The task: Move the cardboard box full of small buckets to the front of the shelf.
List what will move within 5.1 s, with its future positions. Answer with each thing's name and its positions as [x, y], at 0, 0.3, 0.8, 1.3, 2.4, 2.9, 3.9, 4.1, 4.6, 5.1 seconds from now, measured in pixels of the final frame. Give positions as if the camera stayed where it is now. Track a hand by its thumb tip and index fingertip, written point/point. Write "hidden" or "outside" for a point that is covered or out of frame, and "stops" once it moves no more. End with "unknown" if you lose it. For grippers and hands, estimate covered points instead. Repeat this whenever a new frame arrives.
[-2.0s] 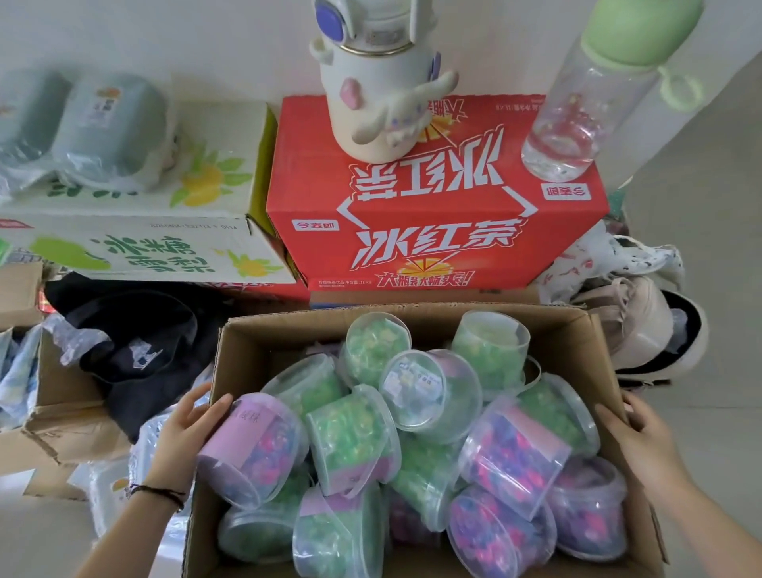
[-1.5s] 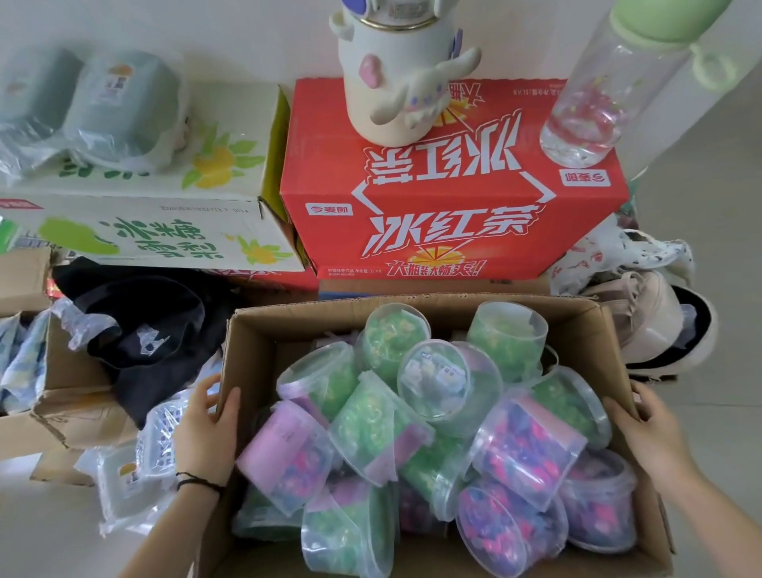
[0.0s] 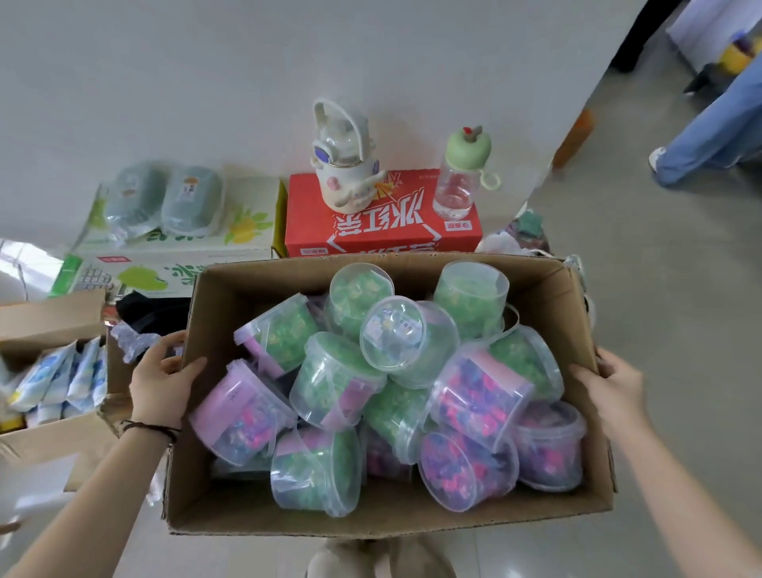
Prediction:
open cardboard box of small buckets: [391, 393] [409, 405] [532, 515] outside hidden hidden hidden hidden hidden hidden
left hand: [206, 360]/[193, 334] [226, 330]/[217, 300] [396, 333]/[390, 299] [712, 508]/[706, 468] outside unknown
right hand: [570, 367]/[584, 343] [629, 417]/[659, 397] outside outside unknown

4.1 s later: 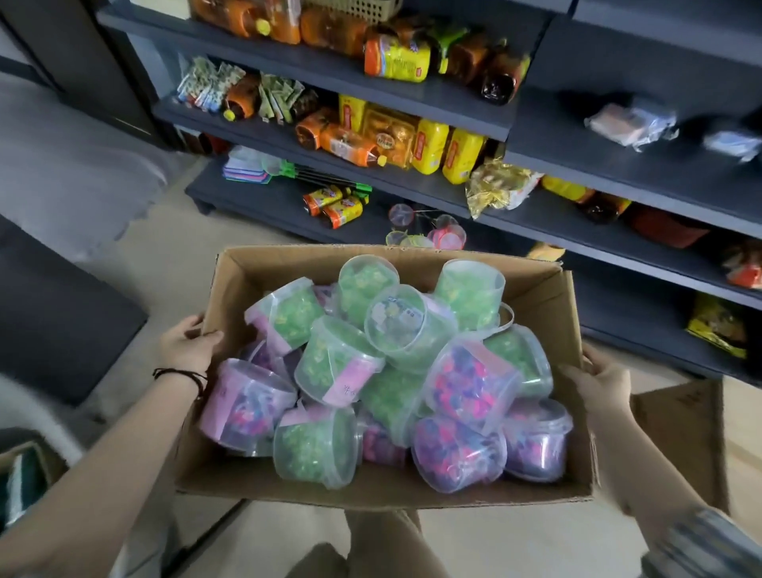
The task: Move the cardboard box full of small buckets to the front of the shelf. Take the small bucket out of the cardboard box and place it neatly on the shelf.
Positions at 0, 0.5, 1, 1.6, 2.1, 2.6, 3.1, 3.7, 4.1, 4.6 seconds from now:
open cardboard box of small buckets: [391, 375] [389, 281] [383, 259] [393, 272] [400, 260] stops
clear bucket of green pods: [410, 327] [410, 327] [410, 327] [410, 327] [410, 327] [410, 327] [410, 327] [425, 194] [423, 159] outside
clear bucket of pink and purple pods: [472, 383] [472, 383] [472, 383] [472, 383] [472, 383] [472, 383] [472, 383] [444, 234] [457, 190] outside
left hand: [220, 334]/[201, 316] [269, 235]/[258, 226] [304, 210]/[297, 201] [326, 226]/[319, 217] [333, 216]/[326, 208] [328, 223]/[328, 212] [408, 217]/[396, 205] [425, 220]/[408, 207] [415, 174]/[407, 187] outside/[320, 23]
right hand: [558, 368]/[571, 344] [522, 293]/[533, 277] [489, 297]/[497, 285] [485, 307]/[495, 298] [486, 293]/[490, 275] [486, 297]/[493, 288] [434, 240]/[449, 242] [431, 247]/[459, 245] [457, 213]/[466, 219] [384, 23]/[415, 42]

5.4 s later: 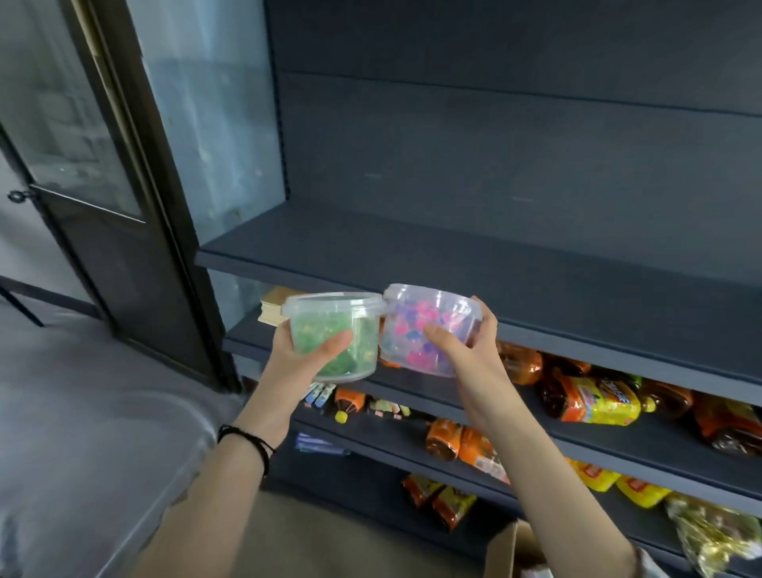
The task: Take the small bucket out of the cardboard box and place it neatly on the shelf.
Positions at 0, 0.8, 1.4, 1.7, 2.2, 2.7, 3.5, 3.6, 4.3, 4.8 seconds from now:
clear bucket of green pods: [335, 335] [294, 211] [299, 201] [301, 200] [295, 197] stops
clear bucket of pink and purple pods: [427, 329] [342, 212] [333, 199] stops
clear bucket of green pods: outside outside outside outside outside outside outside outside [580, 547] [631, 383]
clear bucket of green pods: outside outside outside outside outside outside outside outside outside [755, 410]
left hand: [350, 339]/[320, 310] [303, 199]/[280, 195] [299, 195]/[282, 184] [297, 191]/[286, 185] [344, 224]/[337, 217] [531, 417]/[526, 401] [578, 568]/[522, 547] [571, 570]/[515, 554] [620, 562]/[569, 516] [685, 412]/[593, 340]
right hand: [415, 325]/[463, 291] [320, 212]/[364, 191] [310, 205]/[352, 185] [312, 205]/[357, 185] [378, 227]/[409, 218] [616, 444]/[630, 444] outside outside [681, 575]/outside [734, 408]/outside

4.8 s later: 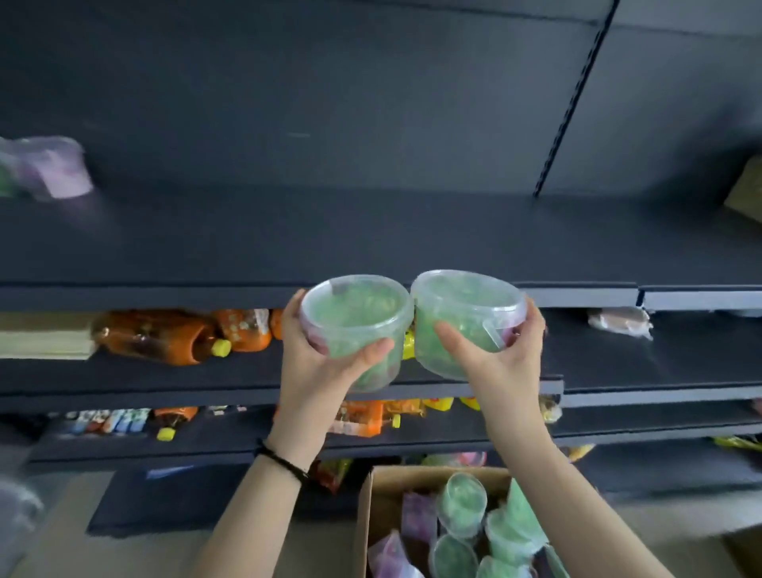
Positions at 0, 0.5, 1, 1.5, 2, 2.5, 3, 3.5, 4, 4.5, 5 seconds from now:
clear bucket of green pods: [356, 329] [102, 248] [60, 201] [105, 165] [112, 163] [117, 169] stops
clear bucket of green pods: [468, 323] [235, 245] [157, 204] [179, 170] [180, 166] [185, 171] stops
clear bucket of pink and purple pods: outside outside outside outside outside outside outside outside outside [435, 537] [431, 546]
clear bucket of green pods: outside outside outside outside outside outside outside outside outside outside [478, 570]
left hand: [388, 351]/[321, 288] [148, 257]/[73, 212] [94, 210]/[26, 184] [132, 173]/[80, 155] [130, 173]/[83, 160] [99, 182]/[83, 169] [307, 361]/[295, 342] [419, 544]/[386, 545] outside/[369, 555] [457, 542]/[412, 519] [455, 550]/[407, 521]
right hand: [439, 330]/[504, 287] [206, 249]/[302, 212] [130, 219]/[206, 187] [152, 180]/[216, 157] [153, 179]/[217, 157] [172, 197]/[227, 176] [397, 353]/[427, 330] [470, 544]/[485, 523] outside/[508, 544] outside/[497, 556] [486, 570]/[501, 528]

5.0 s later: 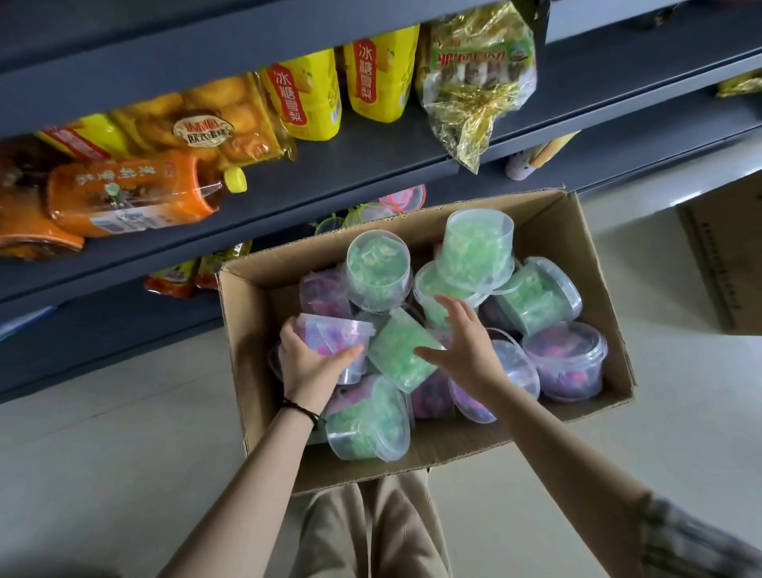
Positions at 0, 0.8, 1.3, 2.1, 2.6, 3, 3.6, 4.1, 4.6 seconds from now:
clear bucket of pink and purple pods: [333, 346] [307, 344] [298, 357] hidden hidden hidden hidden hidden hidden
clear bucket of green pods: [405, 350] [397, 348] [384, 355] hidden hidden hidden hidden hidden hidden
left hand: [364, 345]/[300, 321] [339, 339]/[280, 322] [335, 350]/[279, 331] unknown
right hand: [414, 350]/[435, 293] [381, 354]/[412, 324] [370, 355]/[423, 324] unknown

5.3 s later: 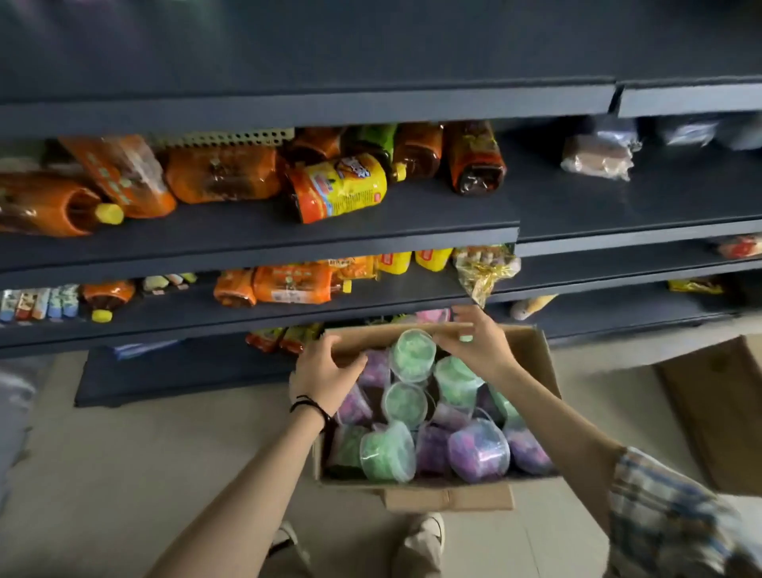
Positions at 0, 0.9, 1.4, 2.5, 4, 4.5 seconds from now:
clear bucket of green pods: [388, 453] [395, 444] [395, 439] [401, 419] outside outside
clear bucket of pink and purple pods: [479, 450] [477, 442] [446, 436] [453, 404] outside outside
left hand: [365, 355]/[341, 341] [411, 475]/[385, 423] [413, 435]/[380, 427] [421, 414]/[383, 412] outside outside
right hand: [432, 337]/[452, 315] [465, 462]/[474, 420] [448, 450]/[441, 445] [440, 413]/[470, 391] outside outside

